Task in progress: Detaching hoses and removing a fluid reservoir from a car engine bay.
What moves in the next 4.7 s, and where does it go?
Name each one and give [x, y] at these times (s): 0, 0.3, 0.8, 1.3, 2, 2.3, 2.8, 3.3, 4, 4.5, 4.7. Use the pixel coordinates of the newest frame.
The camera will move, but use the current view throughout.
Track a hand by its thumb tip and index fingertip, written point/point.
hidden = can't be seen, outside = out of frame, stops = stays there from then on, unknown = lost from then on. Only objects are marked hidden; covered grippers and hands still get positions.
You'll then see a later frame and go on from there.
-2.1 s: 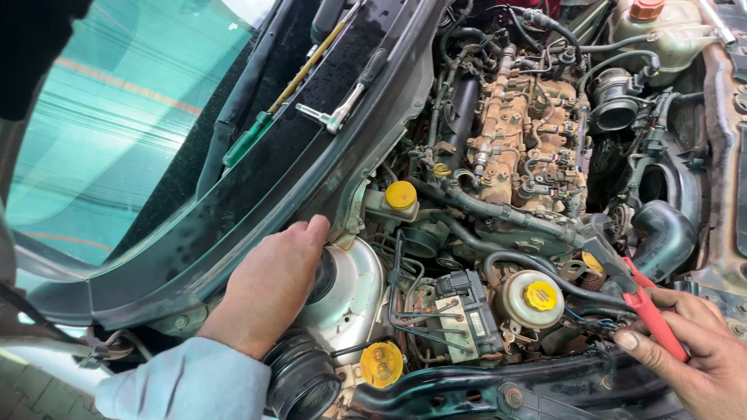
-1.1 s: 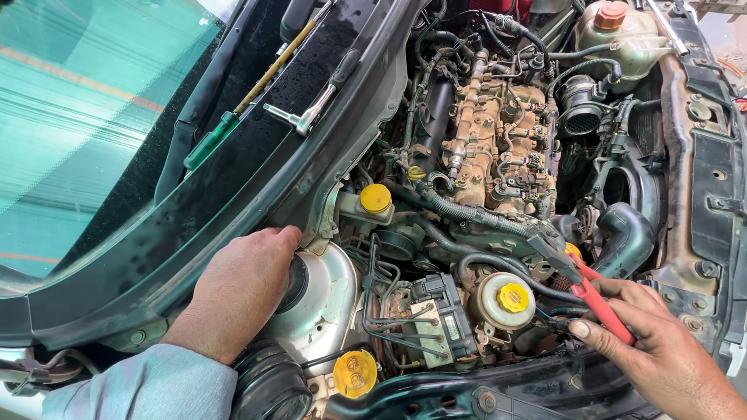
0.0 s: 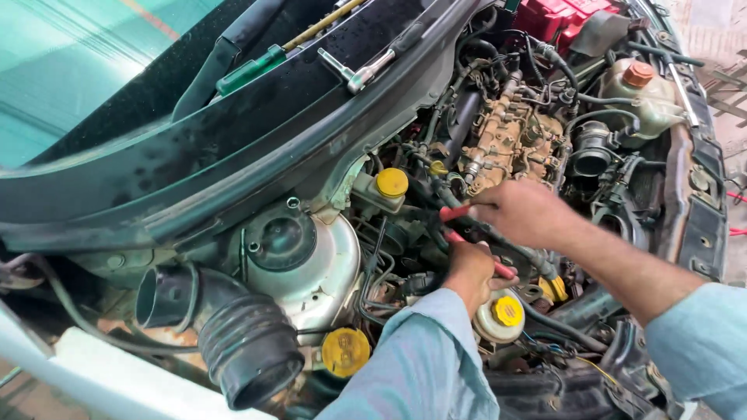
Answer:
red-handled pliers: [458, 231] [437, 217] [430, 207] [442, 209] [419, 201] [417, 201] [421, 197] [465, 221] [435, 248] [437, 231] [434, 230]
left hand: [487, 241]/[486, 242] [462, 218]/[474, 215] [482, 234]/[477, 218] [479, 237]/[473, 226] [450, 289]/[446, 285] [447, 296]/[445, 295] [431, 293]/[433, 297] [447, 217]/[452, 226] [429, 237]/[435, 244] [430, 241]/[429, 239] [427, 241]/[429, 238]
right hand: [473, 213]/[474, 207] [452, 216]/[447, 213] [441, 206]/[444, 202] [453, 208]/[459, 209] [425, 204]/[433, 206] [426, 206]/[432, 206] [424, 199]/[442, 199] [446, 217]/[456, 233] [479, 262]/[479, 256] [476, 257]/[473, 249] [473, 252]/[471, 245]

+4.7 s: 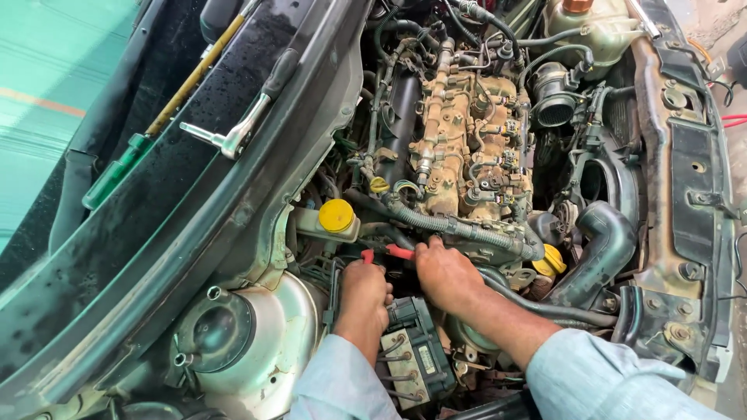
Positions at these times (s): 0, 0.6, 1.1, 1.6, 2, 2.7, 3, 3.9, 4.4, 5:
red-handled pliers: [384, 253] [396, 252] [399, 248] [398, 242] [398, 250] [404, 251] [405, 251] [393, 247] [389, 243] [404, 247]
left hand: [381, 266]/[382, 262] [372, 242]/[385, 249] [377, 238]/[394, 237] [382, 233]/[394, 237] [392, 235]/[404, 241] [404, 238]/[409, 243] [404, 237]/[411, 247] [370, 245]/[372, 243] [372, 234]/[387, 236] [400, 231]/[408, 237]
right hand: [430, 264]/[427, 257] [392, 256]/[417, 247] [373, 269]/[389, 262] [377, 280]/[388, 269] [389, 281]/[399, 256] [398, 287]/[402, 268] [408, 280]/[407, 275] [408, 269]/[406, 257] [404, 266]/[399, 260] [400, 270]/[398, 252]

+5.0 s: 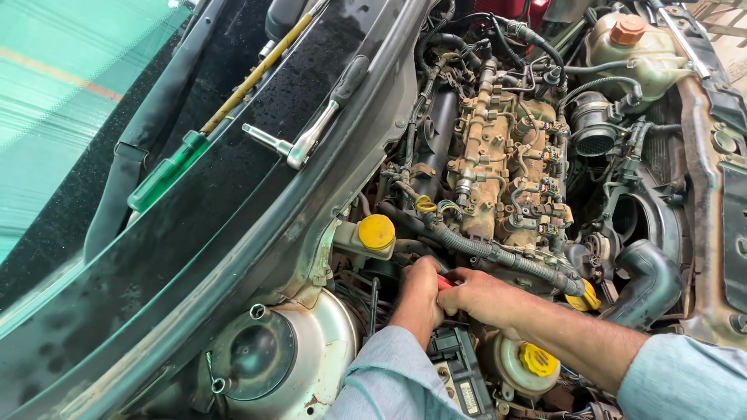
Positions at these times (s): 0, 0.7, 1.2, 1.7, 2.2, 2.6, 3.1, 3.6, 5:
red-handled pliers: [441, 281] [443, 285] [448, 291] [440, 288] [451, 308] [449, 290] [449, 282] [446, 271] [442, 278]
left hand: [435, 262]/[441, 268] [427, 267]/[429, 278] [433, 265]/[433, 275] [444, 267]/[444, 278] [444, 276]/[454, 275] [445, 266]/[450, 274] [430, 244]/[462, 259] [462, 269]/[460, 263] [428, 235]/[460, 245]
right hand: [445, 308]/[436, 286] [445, 317]/[440, 306] [442, 314]/[442, 309] [442, 312]/[446, 301] [452, 270]/[447, 274] [460, 309]/[470, 304] [461, 275]/[474, 275] [456, 258]/[459, 261] [439, 262]/[442, 272]

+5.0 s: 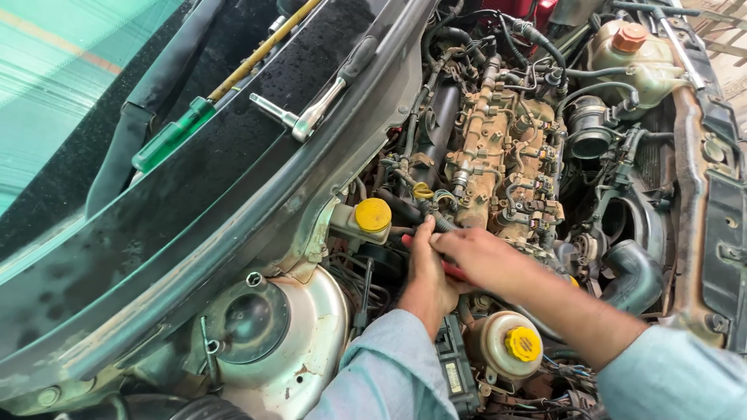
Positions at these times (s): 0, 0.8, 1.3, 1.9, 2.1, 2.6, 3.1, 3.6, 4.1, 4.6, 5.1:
red-handled pliers: [439, 259] [446, 262] [450, 273] [444, 263] [441, 263] [448, 267] [470, 266] [512, 278] [516, 234] [583, 245] [701, 393]
thick black rubber hose with dusty end: hidden hidden hidden [435, 239] [434, 239] [438, 241] [448, 230] [505, 245] [489, 255] [491, 254] [495, 257]
round fluid reservoir with yellow cap: [509, 344] [509, 344] [509, 344] [509, 344] [509, 344] [509, 344] [509, 357] [522, 357] [512, 368] [510, 363] [508, 359]
left hand: [428, 217]/[458, 230] [435, 226]/[444, 237] [444, 243]/[447, 252] [422, 232]/[438, 244] [416, 224]/[427, 234] [426, 226]/[436, 234] [459, 218]/[452, 218] [480, 227]/[485, 226] [470, 241]/[467, 231] [465, 237]/[463, 232] [475, 241]/[460, 209]
right hand: [438, 242]/[440, 253] [435, 242]/[424, 263] [448, 285]/[449, 293] [448, 286]/[451, 283] [444, 285]/[455, 280] [470, 297]/[460, 284] [519, 313]/[465, 277] [552, 320]/[522, 301] [529, 278]/[537, 235] [610, 288]/[623, 272] outside

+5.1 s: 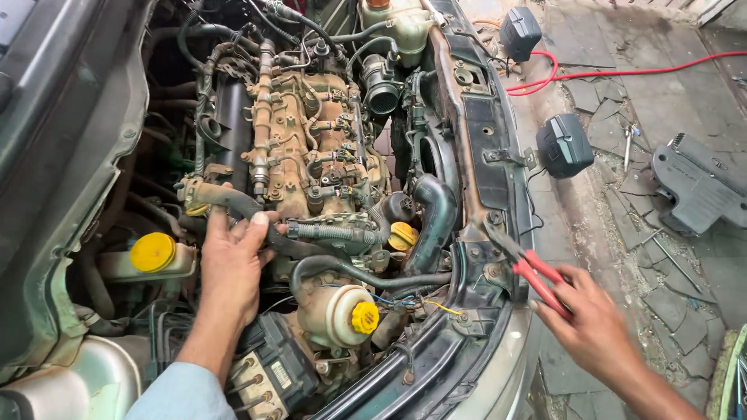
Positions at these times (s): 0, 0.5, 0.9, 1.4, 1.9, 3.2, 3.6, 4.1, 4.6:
red-handled pliers: [525, 261] [489, 239] [486, 239] [500, 237] stops
thick black rubber hose with dusty end: [268, 228] [266, 220] [273, 195] [269, 191] [272, 196] [262, 196] [260, 198] [265, 202] [259, 202]
round fluid reservoir with yellow cap: [335, 314] [324, 317] [327, 307] [327, 284] [332, 287] [332, 295] [329, 299] [334, 302] [326, 304]
thin curved black hose: [373, 280] [373, 280] [373, 280] [362, 258] [364, 258] [359, 257] [358, 263] [353, 255] [350, 260]
left hand: [264, 217]/[244, 192] [265, 204]/[248, 179] [271, 182]/[258, 148] [268, 179]/[236, 141] [266, 179]/[241, 143] [258, 183]/[250, 166] [257, 183]/[252, 168] [258, 187]/[250, 176] [255, 189]/[246, 173]
right hand: [535, 308]/[556, 304] [497, 279]/[508, 250] [474, 263]/[475, 237] [425, 281]/[415, 265] [412, 281]/[413, 269] [437, 296]/[429, 294] [435, 310]/[438, 311] [400, 295]/[399, 273] [387, 311]/[381, 289]

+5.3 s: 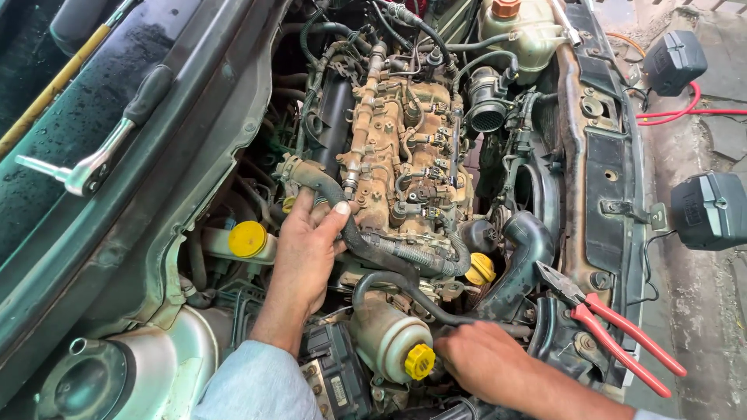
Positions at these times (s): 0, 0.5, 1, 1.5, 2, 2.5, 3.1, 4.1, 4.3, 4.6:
red-handled pliers: [586, 307] [586, 307] [587, 305] [582, 305] [494, 289] [526, 261] [428, 286] [425, 291] [427, 293] [423, 284]
thin curved black hose: [430, 306] [432, 304] [444, 313] stops
left hand: [346, 206]/[341, 188] [342, 206]/[337, 185] [346, 217]/[341, 206] [369, 254]/[352, 227] [371, 285]/[322, 227] [369, 293]/[356, 229] [379, 290]/[360, 238] [379, 292]/[362, 237] [383, 286]/[361, 237] [387, 285]/[376, 279]
right hand: [453, 358]/[450, 356] [454, 330]/[446, 300] [554, 301]/[567, 268] [618, 354]/[617, 298] [509, 320]/[507, 329] [537, 309]/[530, 288] [471, 313]/[473, 294] [449, 314]/[459, 293] [458, 318]/[467, 300] [464, 304]/[463, 295]

